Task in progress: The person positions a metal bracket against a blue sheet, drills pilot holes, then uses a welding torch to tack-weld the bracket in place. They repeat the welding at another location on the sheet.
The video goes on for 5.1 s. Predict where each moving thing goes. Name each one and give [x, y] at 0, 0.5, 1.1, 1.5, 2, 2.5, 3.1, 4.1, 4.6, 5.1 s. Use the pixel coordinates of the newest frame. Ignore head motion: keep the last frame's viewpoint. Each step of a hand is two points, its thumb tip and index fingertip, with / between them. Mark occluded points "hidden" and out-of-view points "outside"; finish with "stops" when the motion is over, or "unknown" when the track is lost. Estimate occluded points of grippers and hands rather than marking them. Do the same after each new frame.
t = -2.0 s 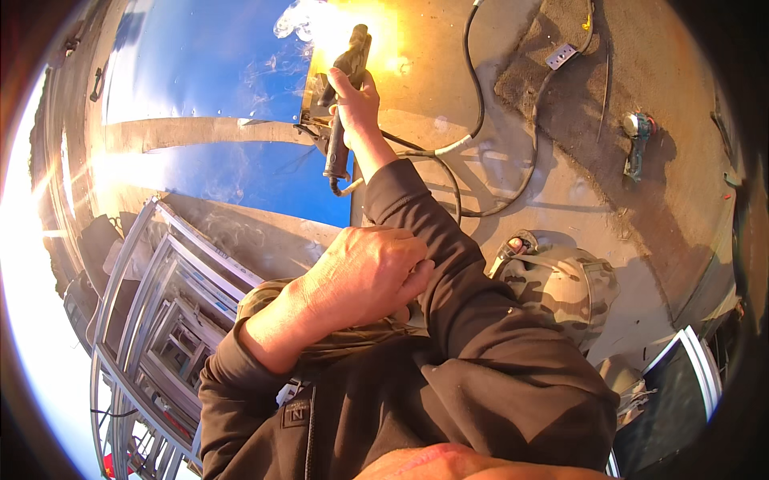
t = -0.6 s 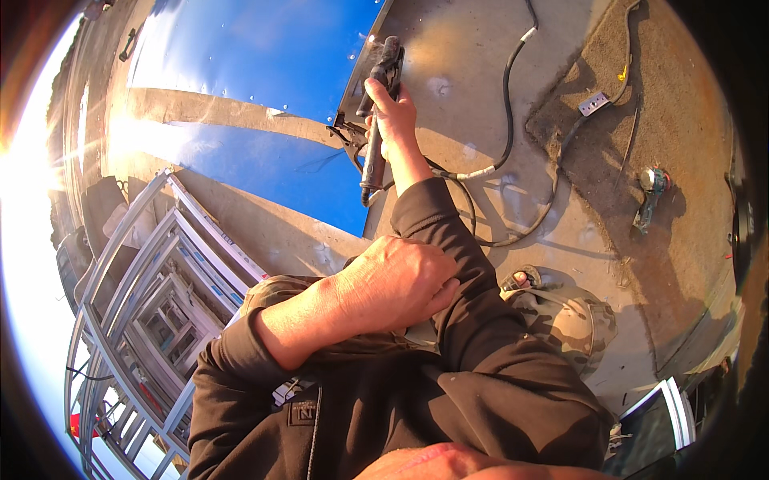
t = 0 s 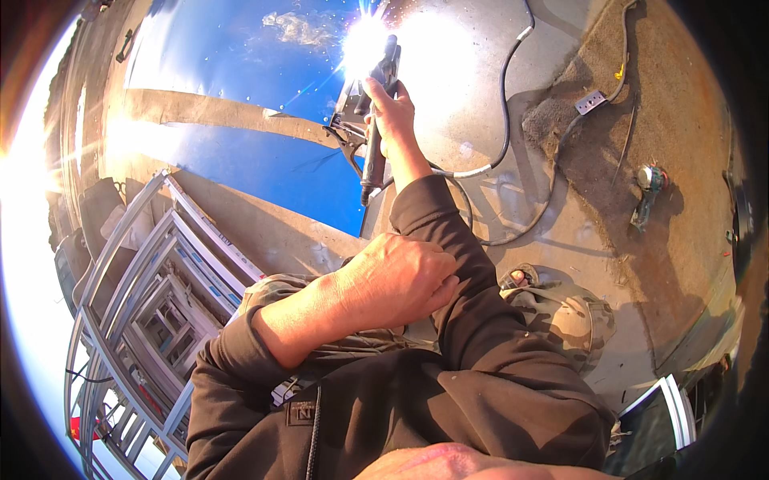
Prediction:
black welding electrode holder: [379, 108] [379, 108] [432, 104] [406, 111] [383, 108] [377, 105] [379, 107] [380, 104] [429, 97] [556, 44]
left hand: [448, 281]/[426, 279] [447, 282]/[425, 279] [466, 288]/[444, 283] [466, 281]/[444, 277] [464, 282]/[439, 279] [457, 284]/[430, 281] [450, 284]/[428, 281] [450, 284]/[429, 278] [459, 291]/[439, 285] [490, 151]/[479, 123]
right hand: [365, 81]/[374, 83] [366, 78]/[375, 82] [435, 64]/[427, 76] [391, 76]/[390, 88] [371, 73]/[378, 81] [364, 72]/[372, 78] [364, 79]/[375, 82] [366, 74]/[375, 79] [447, 60]/[430, 78] outside/[544, 13]

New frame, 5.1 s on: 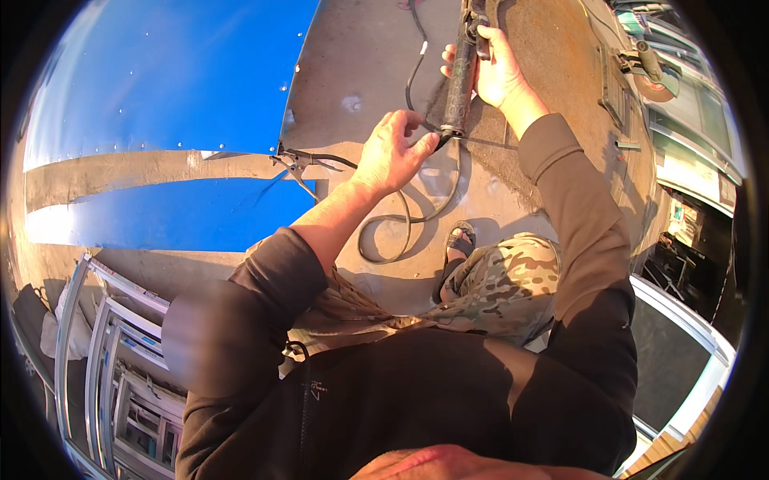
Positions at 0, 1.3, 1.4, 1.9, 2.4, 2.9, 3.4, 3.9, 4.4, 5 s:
black welding electrode holder: [463, 58] [381, 28] [381, 28] stops
short silver metal tube: hidden hidden hidden outside outside outside [512, 7] [564, 67] [324, 65] [310, 74]
left hand: [439, 143]/[419, 125] [360, 81]/[337, 69] [361, 82]/[336, 69] [369, 94]/[339, 81] outside outside outside [486, 60]/[473, 72] [463, 179]/[450, 187] [451, 220]/[438, 212]
right hand: [481, 25]/[457, 38] [504, 54]/[511, 38] [504, 54]/[510, 36] [503, 61]/[508, 38] outside outside [511, 32]/[508, 36] [557, 72]/[554, 81] [333, 71]/[335, 71] [318, 79]/[318, 82]

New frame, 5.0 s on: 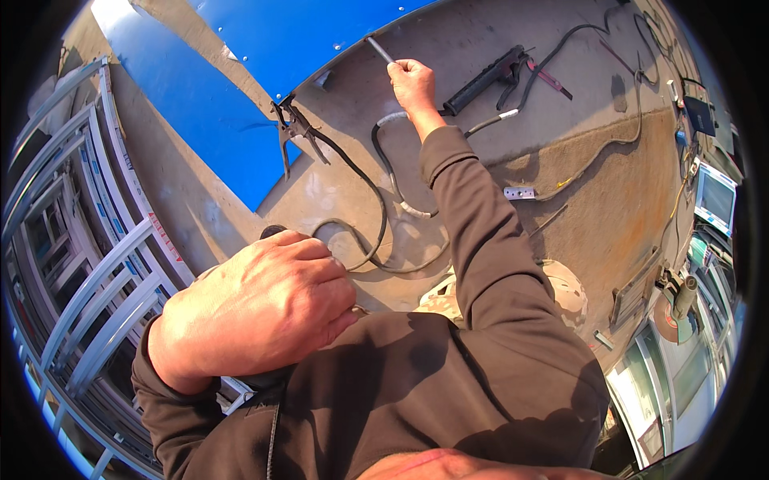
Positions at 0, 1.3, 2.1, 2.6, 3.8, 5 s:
black welding electrode holder: [487, 79] [487, 79] [487, 79] [507, 69] hidden hidden
short silver metal tube: [382, 53] [373, 51] [550, 169] [550, 169] hidden hidden
left hand: [339, 324]/[334, 305] [364, 281]/[358, 269] [397, 291]/[395, 276] [409, 188]/[414, 171] unknown
right hand: [388, 64]/[388, 67] [370, 55]/[372, 59] [517, 128]/[528, 126] [472, 72]/[470, 84] unknown

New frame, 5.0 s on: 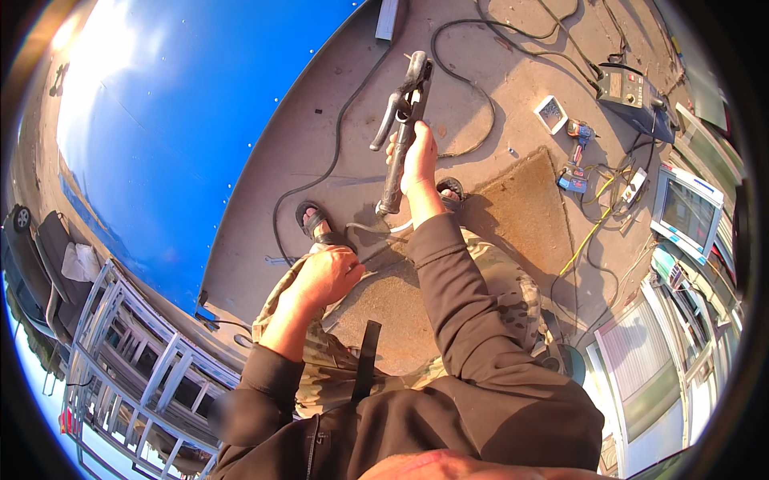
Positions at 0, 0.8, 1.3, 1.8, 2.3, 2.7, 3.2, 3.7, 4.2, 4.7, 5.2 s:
black welding electrode holder: [404, 130] [376, 68] [456, 59] [470, 49] [470, 49] [470, 49] [470, 49] [456, 53] [411, 63] [366, 57] [362, 54]
rectangular aluminum profile piece: [387, 19] [387, 19] [387, 19] [387, 19] [387, 19] [397, 5] outside outside outside outside hidden
large blue sheet panel: [174, 120] [174, 120] [174, 120] [174, 120] [236, 40] [231, 36] [233, 35] [245, 54] stops
left hand: [356, 267]/[348, 267] [324, 126]/[315, 130] [269, 110]/[264, 113] [295, 87]/[297, 96] [293, 54]/[311, 56] [293, 55]/[306, 56] [294, 52]/[305, 53] [355, 43]/[358, 46] [455, 199]/[450, 188] [401, 178]/[392, 171] [395, 177]/[387, 169]
right hand: [419, 121]/[402, 126] [384, 50]/[374, 59] [447, 53]/[454, 55] [421, 40]/[433, 33] [378, 27]/[407, 8] [399, 26]/[408, 8] [487, 29]/[501, 24] [446, 52]/[455, 58] [398, 54]/[402, 55] [363, 49]/[362, 45] [361, 49]/[363, 40]

